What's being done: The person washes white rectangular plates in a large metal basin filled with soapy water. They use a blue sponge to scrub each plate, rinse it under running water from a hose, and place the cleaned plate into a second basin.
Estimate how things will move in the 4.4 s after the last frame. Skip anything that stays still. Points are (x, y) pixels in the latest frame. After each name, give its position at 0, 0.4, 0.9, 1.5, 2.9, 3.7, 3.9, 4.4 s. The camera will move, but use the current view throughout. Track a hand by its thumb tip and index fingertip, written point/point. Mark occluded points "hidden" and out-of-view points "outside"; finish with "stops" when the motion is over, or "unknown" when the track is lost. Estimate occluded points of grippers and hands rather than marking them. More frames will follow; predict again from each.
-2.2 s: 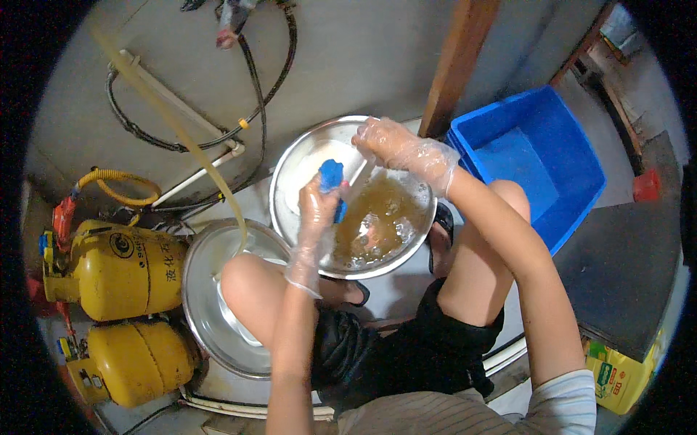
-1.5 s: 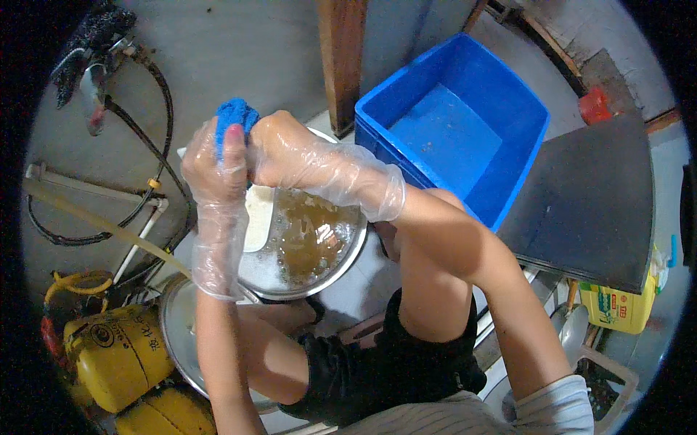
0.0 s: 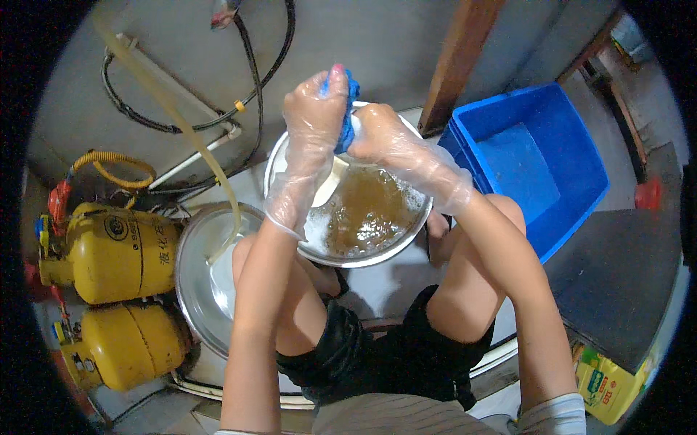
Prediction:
blue cleaning cloth: (346, 100) (313, 89) (313, 110) (370, 72) (233, 73) (271, 69) (276, 74) (285, 102)
white rectangular plate: (351, 128) (350, 110) (376, 81) (393, 97) (251, 211) (235, 251) stops
white rectangular plate: (326, 182) (326, 182) (326, 182) (326, 182) (326, 182) (326, 182) (326, 182) (269, 158)
left hand: (332, 68)/(331, 83) (289, 56)/(316, 71) (293, 75)/(319, 79) (381, 59)/(367, 69) (247, 55)/(253, 65) (283, 67)/(290, 75) (290, 74)/(290, 82) (277, 83)/(280, 91)
right hand: (348, 148)/(350, 134) (368, 139)/(369, 122) (409, 84)/(408, 75) (414, 70)/(403, 83) (300, 168)/(296, 165) (333, 192)/(338, 199) (331, 194)/(334, 207) (333, 199)/(335, 209)

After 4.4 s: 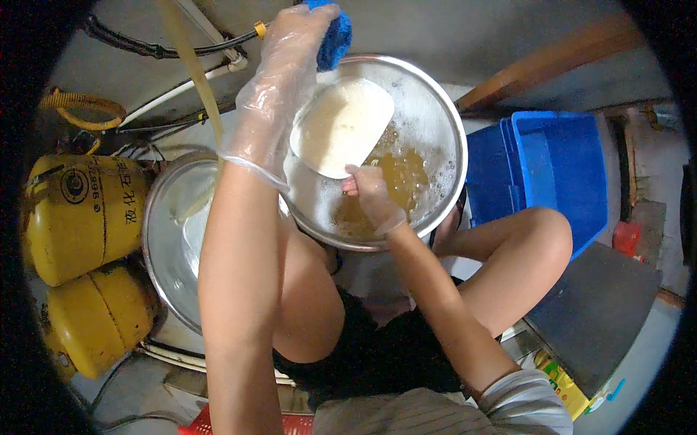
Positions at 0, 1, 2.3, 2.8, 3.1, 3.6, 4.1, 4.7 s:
blue cleaning cloth: (333, 37) (408, 166) (360, 135) (388, 148) (360, 168) (329, 138) (366, 183) (365, 223)
white rectangular plate: (342, 127) (394, 165) (392, 175) (391, 170) (394, 169) (398, 172) (431, 175) (424, 183)
left hand: (332, 9)/(329, 21) (419, 178)/(396, 161) (380, 154)/(358, 142) (397, 168)/(380, 157) (380, 184)/(355, 175) (334, 149)/(321, 138) (373, 188)/(357, 179) (362, 200)/(361, 195)
right hand: (347, 164)/(345, 175) (422, 156)/(411, 144) (417, 157)/(398, 159) (414, 156)/(397, 153) (416, 155)/(399, 154) (419, 159)/(403, 161) (449, 190)/(444, 181) (439, 194)/(439, 193)

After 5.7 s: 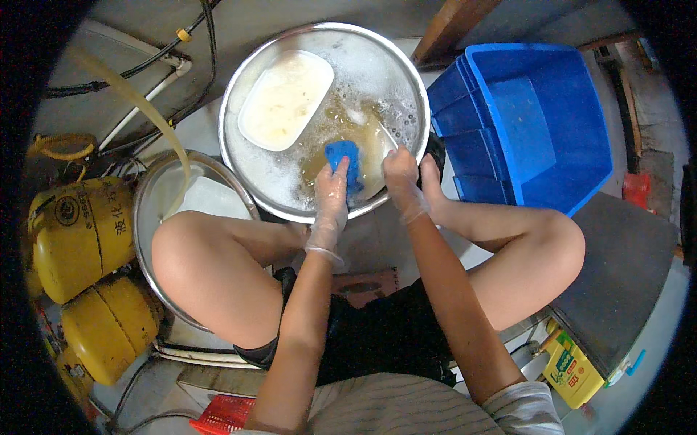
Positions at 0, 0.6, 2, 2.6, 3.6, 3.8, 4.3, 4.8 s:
blue cleaning cloth: (343, 161) (335, 152) (250, 26) outside outside (251, 21) (293, 56) outside
white rectangular plate: (378, 141) (381, 156) (352, 34) (316, 44) (307, 35) (355, 32) outside (407, 54)
left hand: (342, 160)/(349, 168) (340, 166)/(344, 162) outside outside outside outside outside outside
right hand: (392, 150)/(395, 151) (419, 155)/(406, 158) (407, 44)/(393, 23) (311, 65)/(318, 47) (320, 58)/(324, 35) (406, 30)/(397, 10) outside (473, 2)/(444, 11)

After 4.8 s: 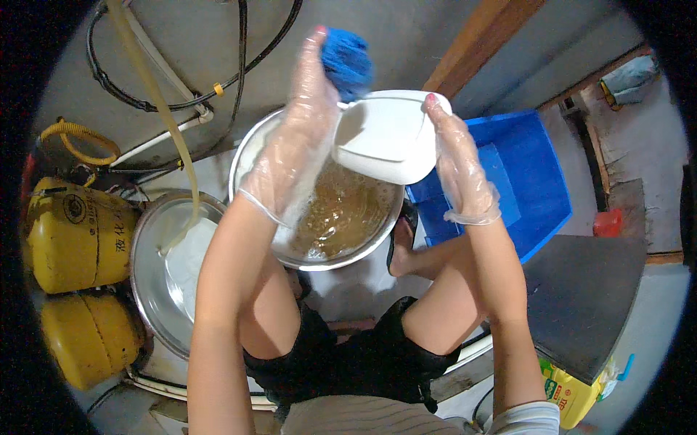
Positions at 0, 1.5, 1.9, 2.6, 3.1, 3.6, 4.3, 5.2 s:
blue cleaning cloth: (346, 63) (320, 64) (309, 69) (299, 22) (290, 23) (278, 20) (229, 77) (225, 79)
white rectangular plate: (388, 135) (405, 104) (388, 119) (244, 200) (212, 246) (180, 258) stops
left hand: (323, 31)/(342, 46) (330, 66)/(325, 66) (317, 67)/(311, 66) (303, 44)/(294, 43) (311, 34)/(303, 35) (299, 40)/(297, 45) (195, 52)/(204, 57) (195, 47)/(198, 54)
right hand: (434, 98)/(415, 105) (489, 81)/(467, 75) (493, 90)/(471, 79) (316, 206)/(312, 194) (246, 240)/(243, 234) (305, 202)/(312, 216) (296, 196)/(298, 206) (329, 189)/(325, 183)

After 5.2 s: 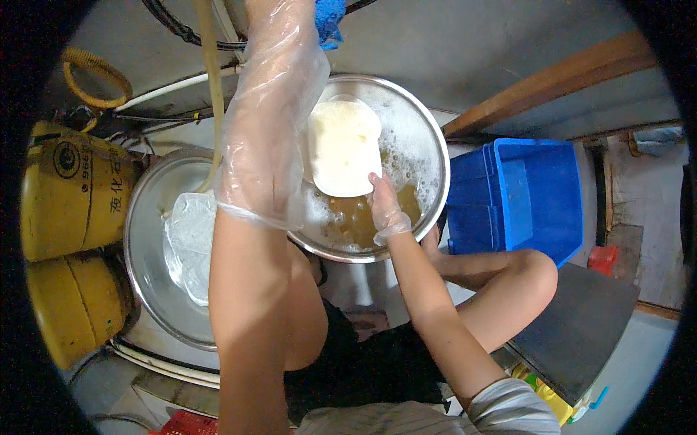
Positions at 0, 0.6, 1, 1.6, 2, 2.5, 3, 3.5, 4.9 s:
blue cleaning cloth: (329, 20) (353, 26) (357, 48) (367, 55) (364, 53) (363, 55) (357, 59) (356, 55) hidden
white rectangular plate: (344, 147) (391, 159) (388, 186) (386, 187) (378, 187) (371, 194) (376, 194) (386, 167) (344, 128)
left hand: outside outside (375, 17)/(364, 22) (389, 26)/(376, 33) (383, 22)/(371, 30) (367, 10)/(365, 24) (356, 6)/(353, 21) outside/(351, 14) unknown
right hand: (372, 173)/(367, 166) (399, 196)/(388, 193) (427, 203)/(418, 198) (402, 215)/(401, 209) (386, 223)/(383, 219) (395, 203)/(382, 199) (406, 196)/(393, 200) (415, 169)/(406, 176) (363, 125)/(358, 133)

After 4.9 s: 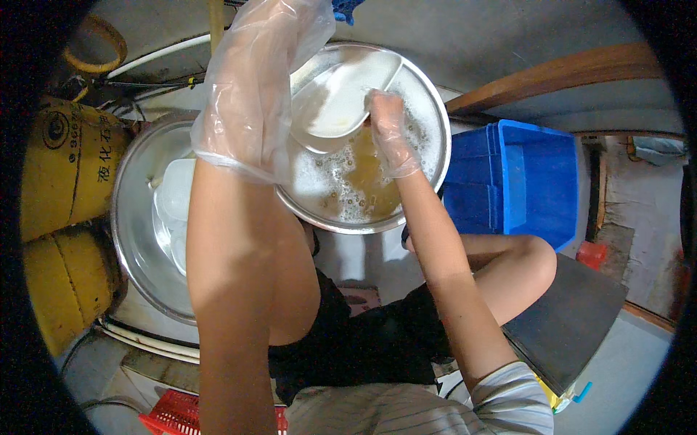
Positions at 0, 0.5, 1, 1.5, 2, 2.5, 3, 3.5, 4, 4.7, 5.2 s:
blue cleaning cloth: hidden hidden (345, 17) (395, 24) (385, 133) (342, 208) (362, 168) (383, 151) (343, 123) (359, 105) (402, 136)
white rectangular plate: (348, 96) (353, 109) (358, 109) (377, 134) (389, 141) (392, 140) (383, 133) (375, 141) (380, 144) (387, 146) (386, 139)
right hand: (370, 93)/(364, 101) (371, 109)/(371, 118) (378, 113)/(375, 107) (398, 136)/(393, 129) (421, 146)/(415, 144) (428, 143)/(414, 138) (416, 150)/(409, 141) (413, 140)/(397, 137) (416, 136)/(400, 134) (418, 139)/(399, 137) (427, 138)/(401, 144)

